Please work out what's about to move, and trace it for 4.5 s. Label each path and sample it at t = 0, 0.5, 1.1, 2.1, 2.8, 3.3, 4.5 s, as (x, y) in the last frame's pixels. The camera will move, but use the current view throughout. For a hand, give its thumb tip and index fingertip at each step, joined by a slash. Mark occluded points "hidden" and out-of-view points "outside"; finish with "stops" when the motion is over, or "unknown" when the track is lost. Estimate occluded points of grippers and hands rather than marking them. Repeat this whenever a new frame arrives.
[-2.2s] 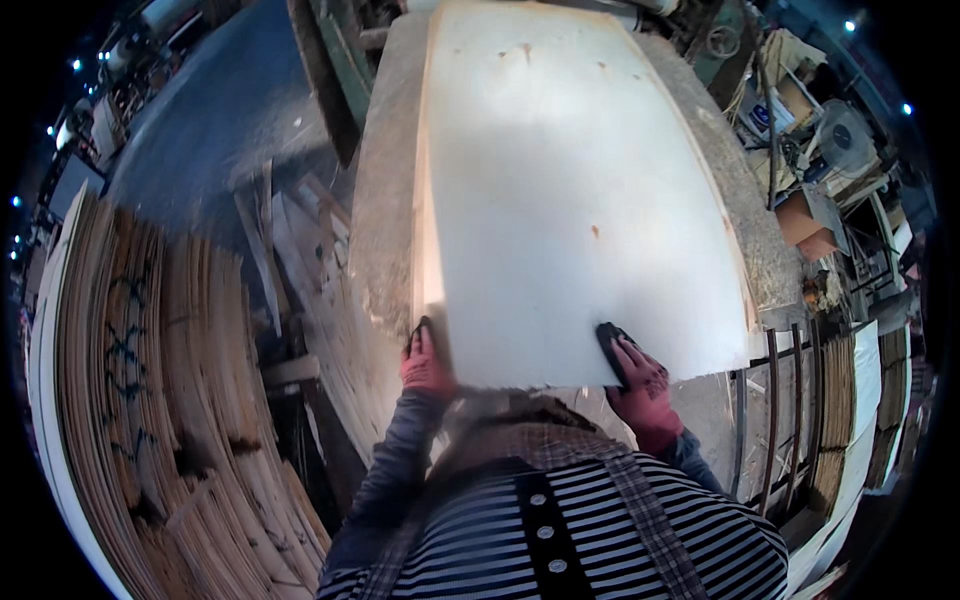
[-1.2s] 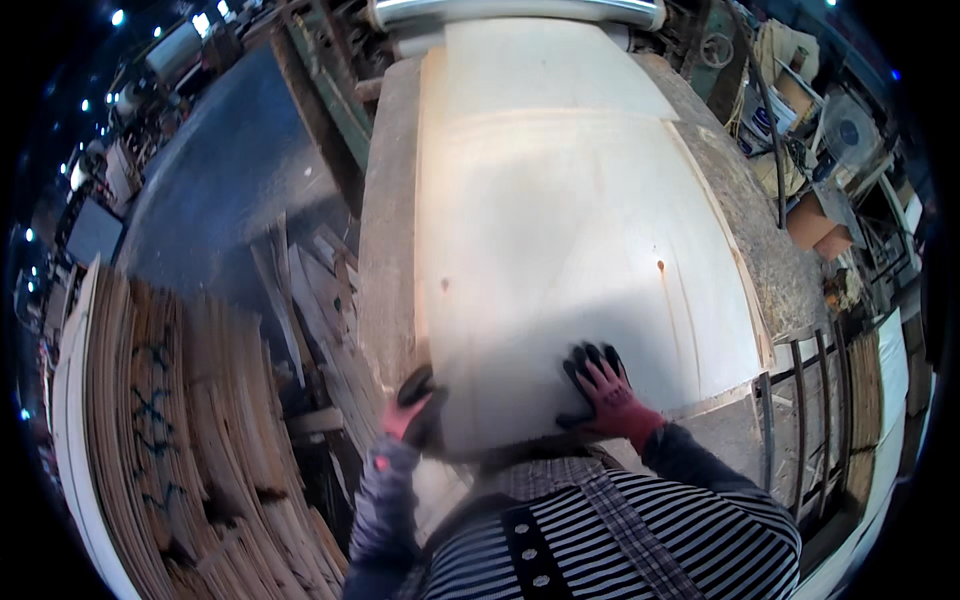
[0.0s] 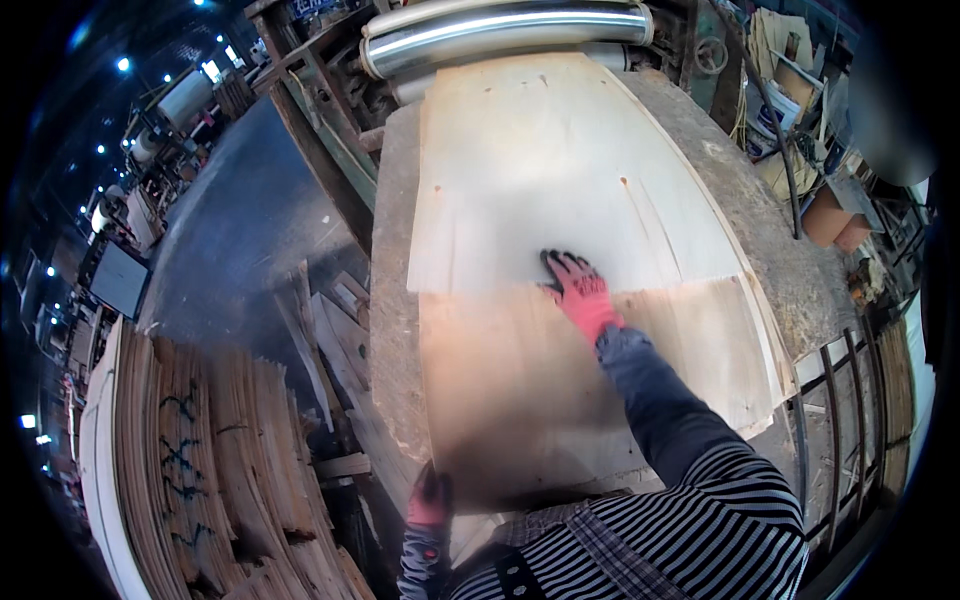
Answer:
pale veneer sheet with reddish knots: (555, 165) (562, 95) hidden hidden hidden hidden hidden
tan veneer sheet: (578, 390) (594, 311) (631, 352) (526, 140) hidden hidden hidden
tan grained veneer sheet: hidden hidden hidden (573, 330) (542, 331) (551, 341) (521, 110)
pale streaked veneer sheet: hidden hidden hidden hidden hidden (434, 412) (545, 368)
left hand: (444, 477)/(435, 460) (447, 481)/(449, 460) (409, 527)/(391, 488) (459, 477)/(434, 449) (475, 468)/(449, 436) (493, 490)/(475, 436) (490, 461)/(502, 445)
right hand: (548, 293)/(551, 260) (574, 476)/(568, 423) (608, 517)/(616, 480) (572, 340)/(582, 299) (593, 486)/(599, 442) (597, 488)/(606, 441) (606, 489)/(613, 440)

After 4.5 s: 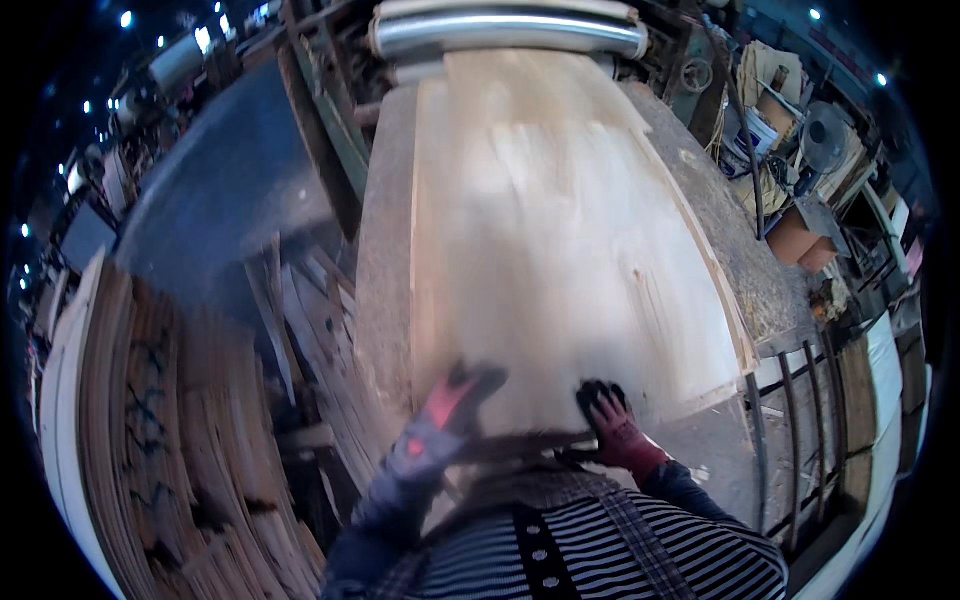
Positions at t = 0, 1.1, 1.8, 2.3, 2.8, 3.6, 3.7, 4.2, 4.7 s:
pale streaked veneer sheet: (562, 262) (552, 126) (502, 113) hidden hidden hidden hidden hidden hidden
tan veneer sheet: hidden (542, 339) (536, 279) (528, 285) (535, 133) (445, 217) (445, 217) hidden hidden
tan veneer sheet: hidden hidden hidden hidden (541, 360) (589, 270) (591, 276) (537, 213) (536, 135)
left hand: (482, 396)/(495, 379) (435, 424)/(423, 411) (511, 356)/(511, 348) (451, 436)/(413, 412) (428, 433)/(418, 421) (528, 441)/(514, 394) (536, 485)/(525, 431) (454, 439)/(425, 413) (433, 423)/(415, 404)
right hand: (583, 445)/(590, 395) (542, 257)/(548, 225) (592, 421)/(611, 378) (596, 462)/(597, 427) (537, 283)/(539, 255) (605, 446)/(618, 408) (640, 446)/(644, 413) (580, 372)/(575, 337) (536, 246)/(543, 217)

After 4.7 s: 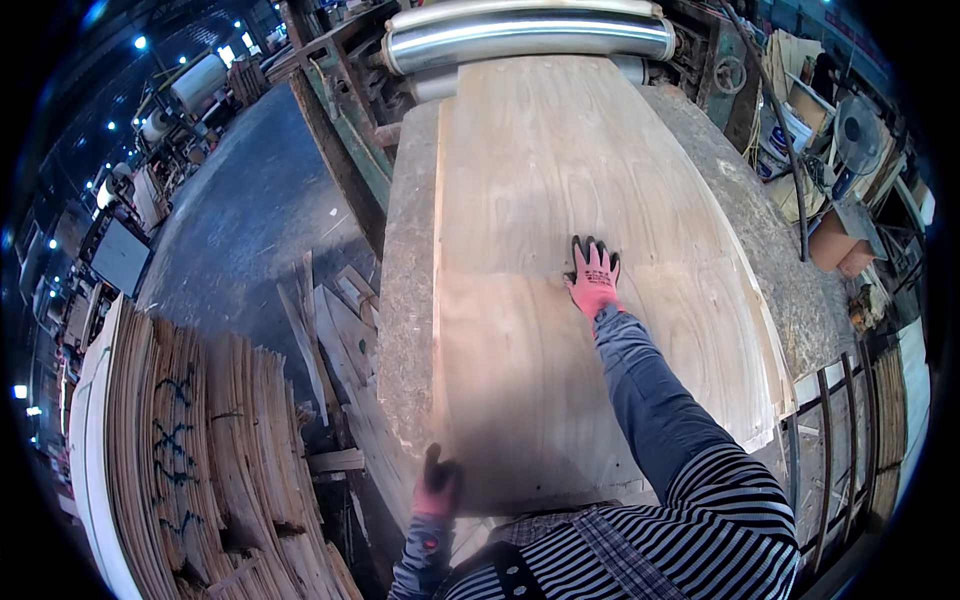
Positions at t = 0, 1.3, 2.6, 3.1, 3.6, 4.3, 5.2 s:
tan grained veneer sheet: (570, 375) (557, 219) (496, 111) hidden hidden hidden hidden
knotty streaked veneer sheet: hidden (584, 428) (556, 369) (586, 214) (570, 149) (570, 149) hidden
veneer sheet with large knots: hidden hidden hidden (585, 422) (585, 422) (585, 300) (590, 291)
left hand: (457, 472)/(440, 451) (458, 474)/(434, 449) (442, 513)/(448, 492) (455, 495)/(431, 474) (450, 480)/(446, 472) (451, 470)/(445, 448) (446, 473)/(457, 458)
right hand: (566, 283)/(574, 251) (590, 368)/(595, 335) (631, 543)/(631, 508) (589, 357)/(591, 323) (560, 353)/(568, 309) (612, 498)/(614, 464) (611, 487)/(612, 452)

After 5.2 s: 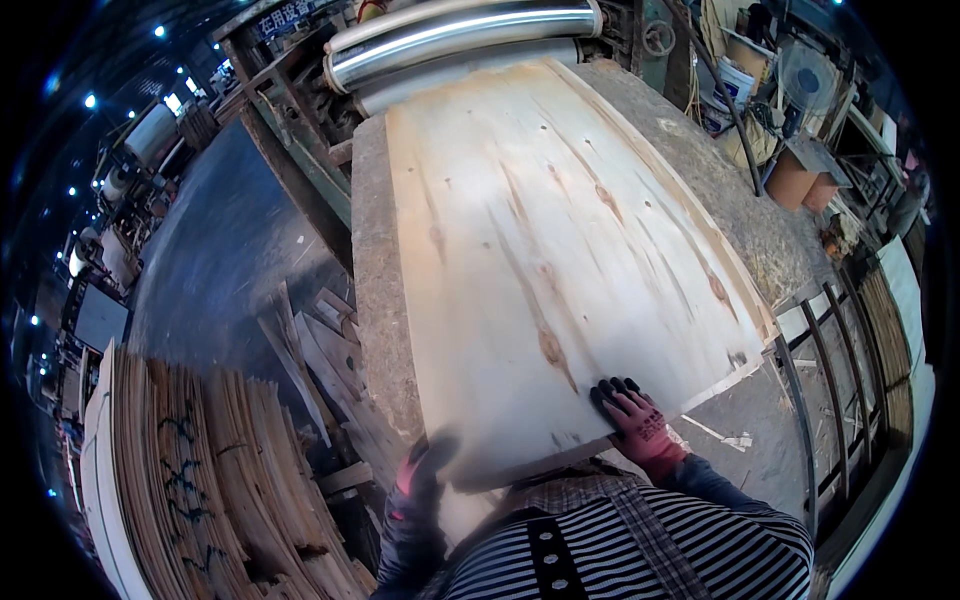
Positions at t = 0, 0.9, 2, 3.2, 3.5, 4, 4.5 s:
veneer sheet with large knots: (547, 247) (386, 435) stops
left hand: (443, 444)/(452, 429) outside unknown
right hand: (610, 437)/(603, 403) (528, 498)/(505, 479) (441, 586)/(416, 573) outside outside (436, 586)/(412, 580) outside/(412, 594)

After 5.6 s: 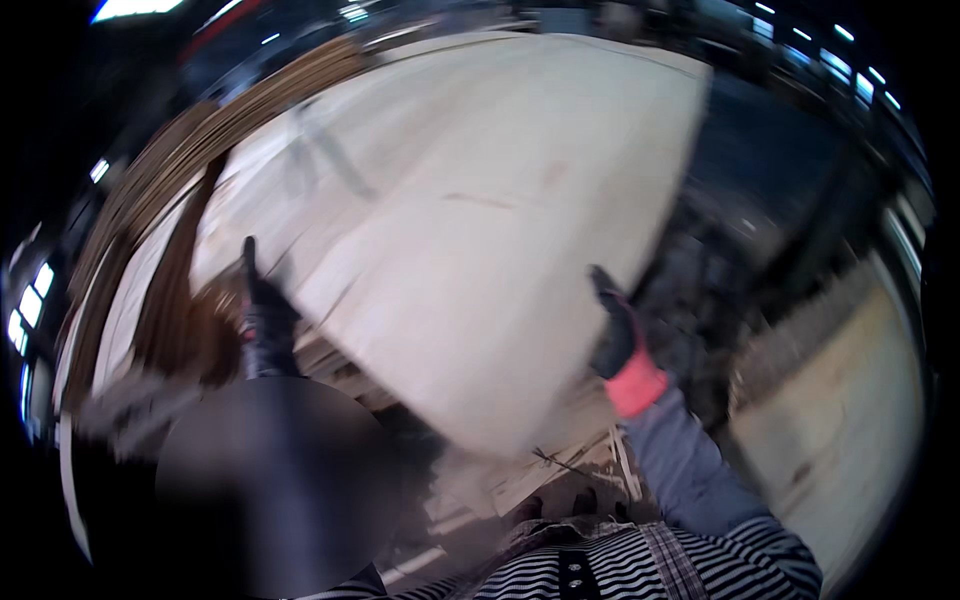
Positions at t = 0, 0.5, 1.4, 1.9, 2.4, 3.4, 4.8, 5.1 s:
bunch of white veneer sheets: (502, 217) (691, 356) (828, 489) (839, 407) (839, 407) (839, 407) (839, 407) hidden
bunch of white veneer sheets with brown stain: hidden hidden hidden (428, 124) (396, 127) (492, 240) (826, 570) (830, 548)
left hand: (261, 270)/(272, 263) (507, 533)/(536, 504) (718, 573)/(728, 551) (425, 269)/(403, 247) (222, 239)/(223, 256) (378, 438)/(385, 425) outside/(616, 596) (660, 572)/(664, 571)
right hand: (595, 290)/(582, 268) (844, 432)/(829, 418) unknown

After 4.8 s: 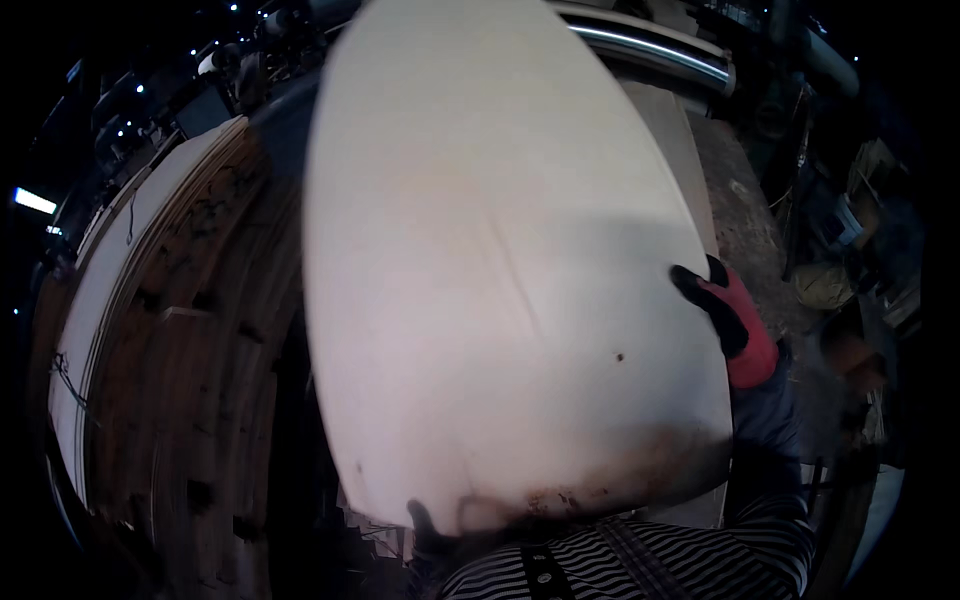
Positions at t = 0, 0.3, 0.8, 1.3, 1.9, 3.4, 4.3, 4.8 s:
bunch of white veneer sheets with brown stain: (502, 270) (574, 251) (505, 180) (485, 198) (450, 200) (469, 150) (475, 177) (521, 142)
left hand: (414, 500)/(436, 480) (453, 432)/(474, 427) (457, 350)/(471, 334) (395, 283)/(379, 269) (386, 263)/(398, 258) (376, 277)/(378, 249) (382, 258)/(399, 260) (383, 277)/(395, 276)
right hand: (682, 277)/(668, 259) (719, 345)/(711, 341) (696, 295)/(727, 266) (519, 366)/(549, 318) (505, 348)/(516, 298) (511, 228)/(530, 193) (528, 335)/(566, 292) (568, 267)/(578, 239)

